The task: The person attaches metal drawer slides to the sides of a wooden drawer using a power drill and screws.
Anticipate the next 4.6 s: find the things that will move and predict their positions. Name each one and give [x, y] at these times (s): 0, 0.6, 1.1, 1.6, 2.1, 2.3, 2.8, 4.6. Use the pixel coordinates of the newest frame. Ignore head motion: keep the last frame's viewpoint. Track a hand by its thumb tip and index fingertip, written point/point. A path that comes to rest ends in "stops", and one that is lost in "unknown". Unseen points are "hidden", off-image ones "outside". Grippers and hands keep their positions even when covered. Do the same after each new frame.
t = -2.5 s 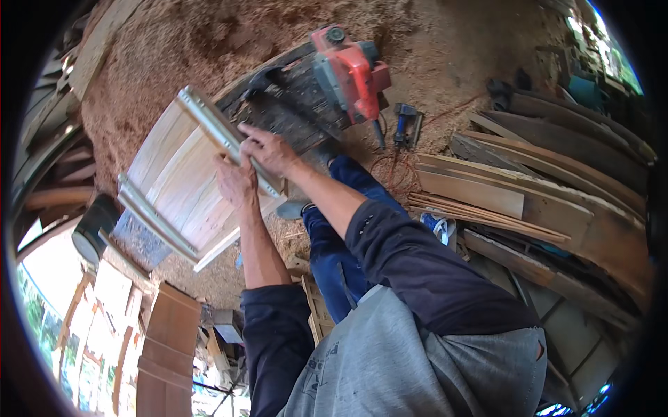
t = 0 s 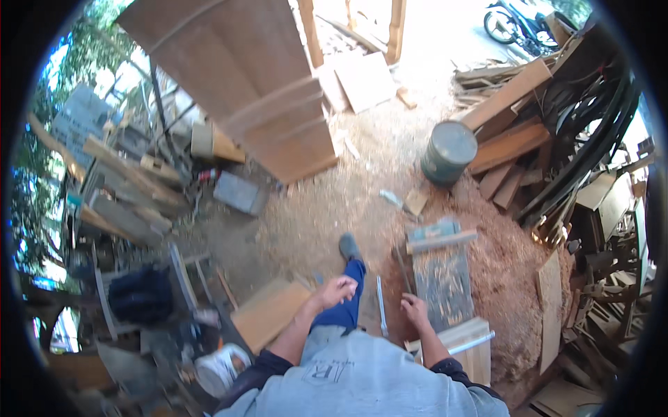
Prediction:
left hand: [354, 288]/[357, 287] [261, 222]/[262, 227] [323, 149]/[323, 158] [355, 123]/[353, 127] [357, 132]/[357, 136] [354, 140]/[354, 143] [352, 149]/[352, 152] [325, 120]/[326, 115]
right hand: [401, 296]/[403, 288] [349, 102]/[349, 95] [337, 52]/[334, 51] [329, 118]/[329, 121] [295, 163]/[295, 165] [292, 173]/[292, 176] [287, 168]/[286, 171] [336, 114]/[335, 117]

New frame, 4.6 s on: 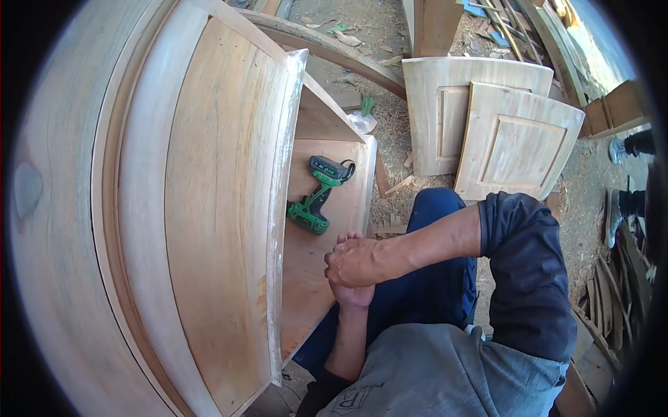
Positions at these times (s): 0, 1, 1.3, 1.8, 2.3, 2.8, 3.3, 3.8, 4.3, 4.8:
green cordless drill: [315, 200] [352, 320] outside outside outside outside outside outside outside outside
left hand: [331, 257]/[345, 235] [352, 405]/[370, 395] outside outside outside outside outside outside outside outside
right hand: [351, 288]/[348, 282] [396, 301]/[392, 281] outside [118, 386]/[120, 368] [64, 264]/[70, 245] [118, 220]/[141, 197] [127, 125]/[188, 80] [186, 395]/[191, 386] outside outside

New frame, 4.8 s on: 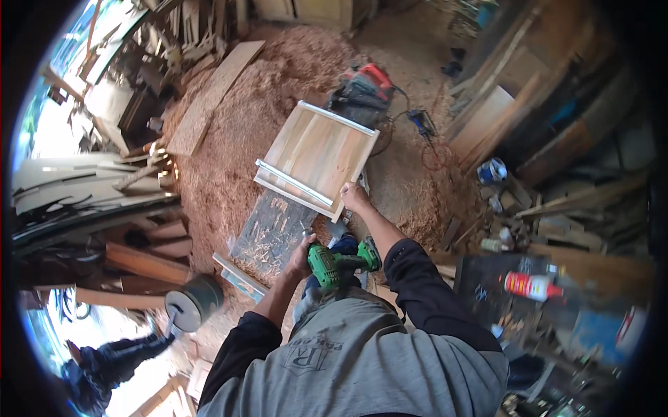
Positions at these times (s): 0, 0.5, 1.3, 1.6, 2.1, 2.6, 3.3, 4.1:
green cordless drill: [336, 264] [357, 211] [414, 86] [434, 84] [433, 91] [418, 87] [408, 89] [400, 91]
left hand: [312, 232]/[321, 243] [326, 193]/[336, 200] [323, 188]/[321, 187] [319, 184]/[318, 186] [381, 175]/[381, 174] [398, 165]/[398, 163] [367, 154]/[372, 142] [373, 142]/[374, 134]
right hand: [343, 192]/[344, 192] [363, 167]/[354, 160] [423, 95]/[398, 82] [446, 92]/[422, 79] [445, 95]/[421, 84] [431, 92]/[417, 93] [413, 90]/[392, 91] [406, 87]/[386, 94]

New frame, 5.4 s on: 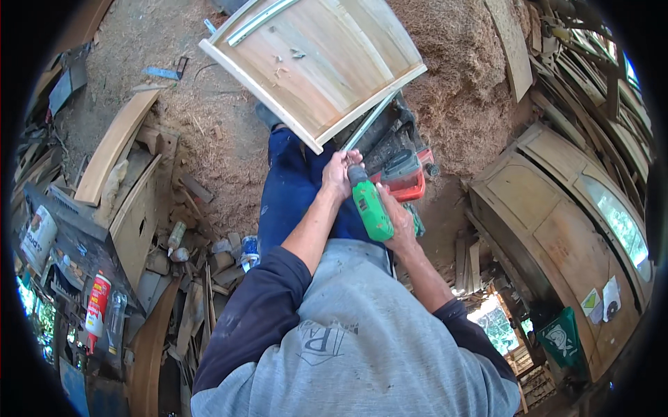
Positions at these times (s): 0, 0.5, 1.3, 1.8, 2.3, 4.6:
green cordless drill: [372, 208] [382, 225] [388, 237] [390, 231] [394, 224] [365, 226]
white metal drawer slide: [369, 121] [382, 110] [408, 102] [400, 90] [393, 89] [384, 96]
left hand: [343, 150]/[352, 150] [365, 150]/[355, 143] [379, 122]/[384, 107] [371, 109]/[375, 94] [364, 109]/[366, 97] [361, 110]/[371, 106]
right hand: [370, 218]/[381, 183] [377, 227]/[398, 205] [380, 234]/[407, 219] [382, 229]/[407, 211] [386, 222]/[411, 203] [355, 226]/[386, 209]

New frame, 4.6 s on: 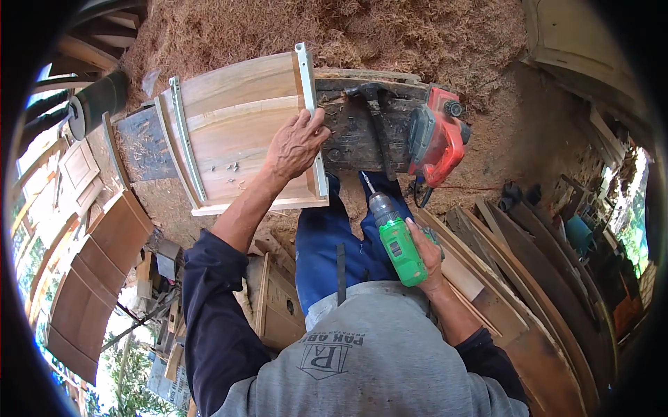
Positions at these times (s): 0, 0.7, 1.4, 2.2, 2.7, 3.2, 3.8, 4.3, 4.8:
green cordless drill: [401, 248] [400, 247] [400, 247] [352, 255] [349, 257] [348, 256] [348, 255] [343, 253] [343, 252]
left hand: [317, 144]/[320, 131] [321, 128]/[320, 115] [318, 135]/[306, 103] [328, 137]/[314, 103] [329, 137]/[316, 103] [329, 137]/[318, 103] stops
right hand: [397, 250]/[410, 217] [397, 251]/[410, 217] [396, 249]/[409, 214] [347, 268]/[361, 227] [345, 266]/[357, 227] [346, 264]/[356, 226] [347, 263]/[355, 225] [346, 262]/[350, 224] [344, 260]/[348, 225]

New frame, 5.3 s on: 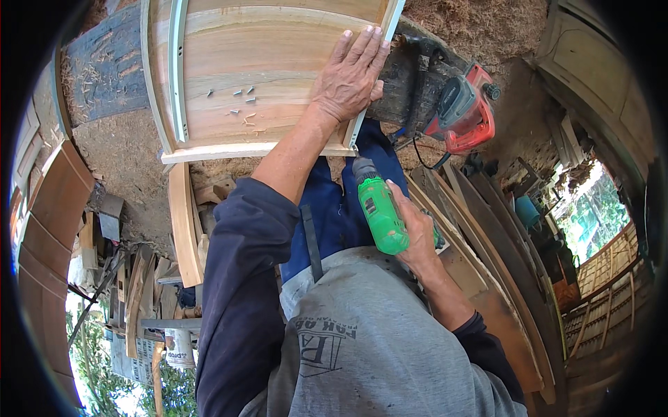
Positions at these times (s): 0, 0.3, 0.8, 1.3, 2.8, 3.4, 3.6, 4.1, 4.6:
green cordless drill: [382, 213] [382, 212] [381, 211] [381, 211] [386, 205] [391, 197] [393, 197] [398, 188] [403, 158]
right hand: [376, 223]/[393, 180] [376, 224]/[394, 178] [380, 220]/[393, 175] [381, 219]/[391, 174] [398, 195]/[378, 168] [388, 189]/[376, 172] [386, 189]/[377, 175] [384, 184]/[378, 173] [393, 161]/[371, 154]

